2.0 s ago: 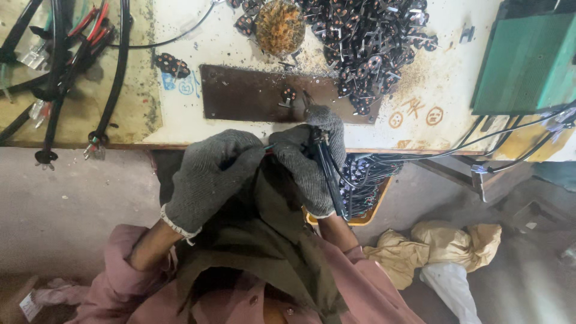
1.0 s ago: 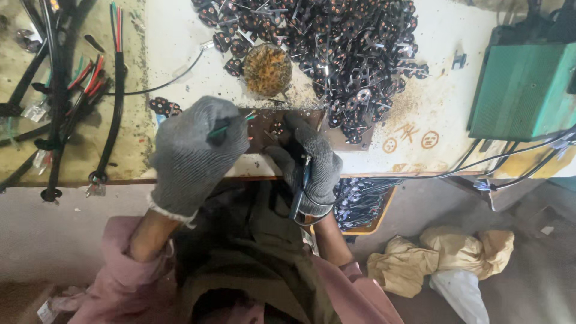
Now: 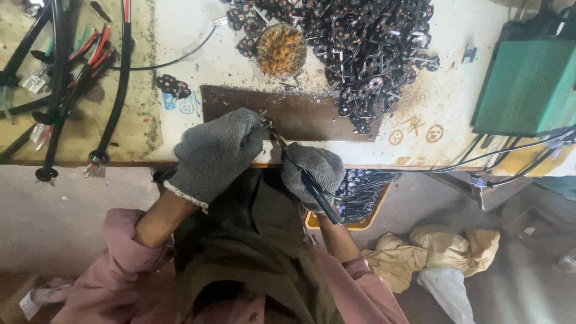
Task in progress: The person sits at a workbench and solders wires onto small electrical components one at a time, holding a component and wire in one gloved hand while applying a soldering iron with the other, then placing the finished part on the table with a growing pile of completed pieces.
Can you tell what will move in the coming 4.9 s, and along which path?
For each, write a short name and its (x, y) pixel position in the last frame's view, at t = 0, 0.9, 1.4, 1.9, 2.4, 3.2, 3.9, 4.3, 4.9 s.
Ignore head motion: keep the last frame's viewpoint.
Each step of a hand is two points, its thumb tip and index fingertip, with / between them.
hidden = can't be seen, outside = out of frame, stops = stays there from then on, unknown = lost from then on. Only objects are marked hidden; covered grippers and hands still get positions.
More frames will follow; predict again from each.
soldering iron with blue handle: (306, 178) (306, 175) (296, 184) (300, 181) (306, 187) (342, 160) (331, 168) (321, 163) (299, 157)
black cable with red and green wires: (250, 135) (253, 137) (254, 143) (258, 141) (258, 148) (255, 130) (255, 139) (256, 144) (259, 143)
left hand: (258, 134)/(257, 127) (264, 129)/(259, 127) (265, 138)/(260, 129) (266, 138)/(262, 124) (266, 143)/(262, 129) (263, 128)/(254, 127) (264, 137)/(257, 135) (263, 140)/(260, 137) (268, 145)/(257, 134)
right hand: (286, 169)/(292, 155) (294, 164)/(299, 147) (276, 163)/(279, 153) (281, 166)/(284, 156) (287, 174)/(290, 166) (328, 156)/(325, 147) (315, 157)/(315, 154) (307, 137)/(309, 129) (290, 134)/(298, 111)

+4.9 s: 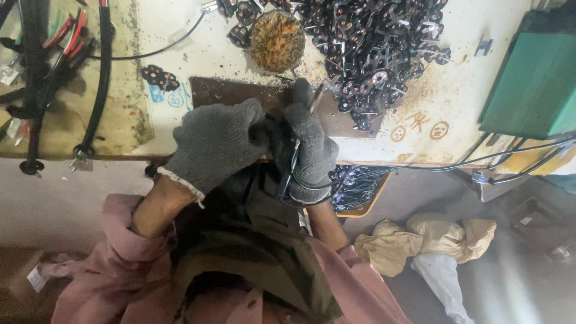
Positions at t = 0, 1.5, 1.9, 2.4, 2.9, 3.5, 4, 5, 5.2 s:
soldering iron with blue handle: (296, 151) (312, 161) (329, 150) (310, 162) (303, 155) (298, 153) (292, 155) (295, 149) (295, 149)
black cable with red and green wires: (255, 135) (242, 140) (230, 56) (228, 137) (223, 51) (182, 65) (248, 141) (245, 125) (245, 124)
small black switch component: hidden (253, 113) (200, 17) (245, 114) (218, 77) (179, 23) (261, 124) hidden hidden
small black switch component: hidden hidden (298, 115) (278, 124) (279, 120) (279, 115) (269, 124) (269, 118) (268, 118)
left hand: (264, 137)/(253, 126) (259, 140)/(259, 136) (233, 64)/(226, 60) (248, 140)/(244, 132) (235, 52)/(226, 46) (205, 67)/(201, 61) (258, 145)/(254, 139) (253, 125)/(252, 118) (254, 124)/(252, 116)
right hand: (288, 127)/(297, 103) (278, 139)/(291, 127) (303, 123)/(312, 118) (279, 126)/(288, 120) (270, 126)/(288, 109) (273, 125)/(282, 111) (277, 139)/(279, 120) (265, 134)/(282, 113) (261, 133)/(277, 111)

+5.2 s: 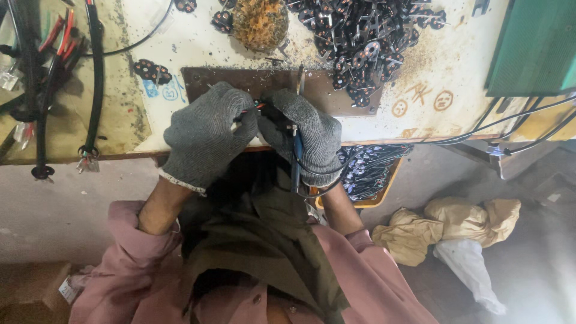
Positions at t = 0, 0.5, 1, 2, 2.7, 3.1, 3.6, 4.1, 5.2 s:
soldering iron with blue handle: (296, 135) (309, 159) (300, 166) (304, 162) (315, 156) (352, 130) (342, 99) (318, 129) (287, 129)
black cable with red and green wires: (243, 114) (250, 113) (252, 117) (253, 119) (254, 115) (251, 116) (225, 116) (228, 115) hidden
small black switch component: (265, 105) (263, 110) (263, 110) (263, 110) (263, 110) (262, 109) (240, 109) (241, 109) hidden
left hand: (252, 113)/(249, 105) (251, 110)/(249, 109) (255, 117)/(252, 112) (254, 118)/(253, 112) (256, 113)/(253, 112) (249, 112)/(250, 112) (231, 117)/(231, 115) (233, 116)/(232, 112) (249, 122)/(247, 114)
right hand: (261, 122)/(274, 97) (290, 138)/(288, 129) (282, 149)/(284, 141) (291, 147)/(291, 131) (302, 150)/(304, 133) (347, 133)/(329, 123) (332, 83)/(339, 68) (283, 136)/(308, 94) (278, 113)/(276, 103)

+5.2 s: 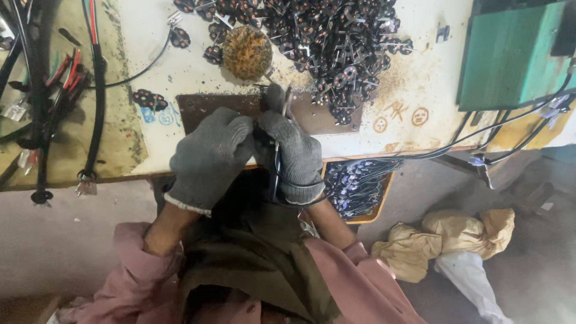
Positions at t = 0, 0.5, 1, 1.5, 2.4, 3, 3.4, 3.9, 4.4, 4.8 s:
soldering iron with blue handle: (278, 148) (322, 148) (293, 147) (291, 146) (345, 169) (292, 169) (298, 169) (289, 183) (305, 170) (318, 155)
black cable with red and green wires: (100, 97) (100, 97) (94, 105) (123, 102) (209, 164) (219, 168) (225, 170) (223, 169) (230, 177) (189, 120)
left hand: (241, 143)/(239, 135) (262, 132)/(260, 90) (103, 135)/(89, 126) (127, 123)/(107, 115) (224, 160)/(223, 157) (230, 167)/(228, 164) (237, 170)/(237, 163) (231, 170)/(230, 163) (246, 173)/(246, 165) (220, 111)/(209, 115)
right hand: (269, 133)/(266, 124) (305, 115)/(318, 108) (275, 121)/(280, 97) (273, 123)/(277, 101) (329, 147)/(326, 141) (252, 163)/(263, 142) (259, 163)/(277, 140) (256, 162)/(268, 142) (262, 166)/(267, 154) (282, 139)/(302, 117)

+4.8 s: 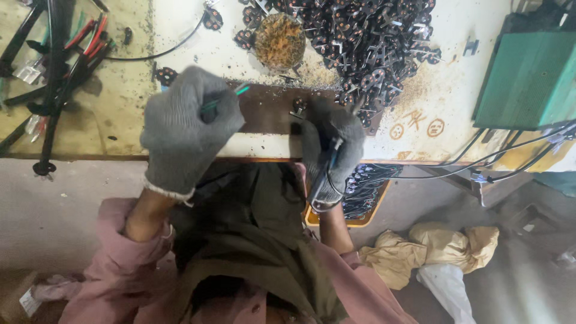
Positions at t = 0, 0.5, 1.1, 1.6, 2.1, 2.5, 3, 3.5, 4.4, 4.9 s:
soldering iron with blue handle: (333, 155) (328, 152) (303, 149) (313, 172) (309, 175) (313, 170) (308, 173) (308, 171) (337, 155) (353, 99)
black cable with red and green wires: (212, 104) (229, 82) (237, 131) (246, 131) (253, 135) (256, 132) (256, 135) (255, 134) (247, 130) (247, 126)
small black switch component: (300, 106) (297, 112) (273, 115) (270, 116) (270, 116) (270, 116) (270, 116) (270, 116) (262, 117) (260, 115)
left hand: (241, 99)/(230, 102) (258, 72)/(244, 68) (253, 124)/(248, 120) (259, 128)/(251, 125) (265, 128)/(258, 120) (267, 126)/(262, 118) (263, 132)/(263, 115) (263, 132)/(259, 121) (253, 130)/(247, 129) (255, 127)/(248, 127)
right hand: (298, 135)/(321, 115) (303, 124)/(320, 117) (270, 138)/(291, 119) (298, 161)/(301, 150) (287, 168)/(294, 148) (293, 160)/(299, 143) (289, 163)/(295, 148) (286, 166)/(290, 149) (322, 127)/(327, 116) (340, 59)/(354, 48)

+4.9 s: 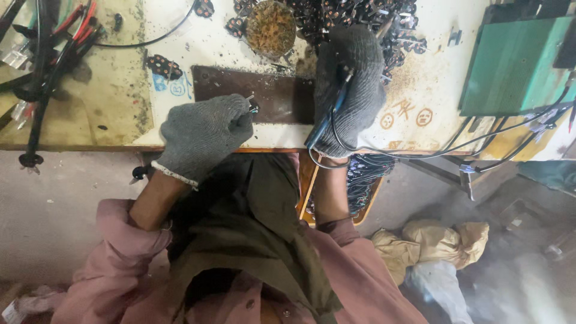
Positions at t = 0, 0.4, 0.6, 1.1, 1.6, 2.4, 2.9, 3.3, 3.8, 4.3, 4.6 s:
soldering iron with blue handle: (344, 88) (321, 83) (309, 142) (302, 128) (281, 151) (313, 159) (312, 135) (316, 152) (292, 147) (295, 145) (296, 141)
black cable with red and green wires: (239, 119) (239, 119) (241, 119) (239, 120) (239, 123) (237, 142) (204, 79) (237, 60) (242, 144) (245, 118) (251, 120)
small black switch component: (253, 106) (253, 106) (254, 107) (253, 107) (253, 109) (250, 99) (201, 15) (235, 7) (261, 111) (261, 106) hidden
small black switch component: hidden hidden (290, 92) (284, 95) (288, 94) (288, 94) (289, 97) (294, 94) (282, 102) (270, 111) (269, 110)
left hand: (247, 120)/(241, 119) (246, 119)/(242, 117) (250, 122)/(242, 118) (247, 122)/(240, 119) (250, 122)/(244, 120) (250, 138)/(254, 128) (225, 75)/(219, 73) (245, 55)/(240, 46) (260, 150)/(256, 143) (257, 121)/(253, 113) (260, 125)/(256, 120)
right hand: (330, 48)/(343, 36) (303, 54)/(326, 34) (300, 111)/(297, 97) (277, 110)/(296, 89) (282, 126)/(274, 108) (272, 143)/(284, 131) (283, 116)/(296, 96) (290, 124)/(303, 119) (281, 124)/(278, 111) (272, 127)/(277, 106) (263, 128)/(281, 103)

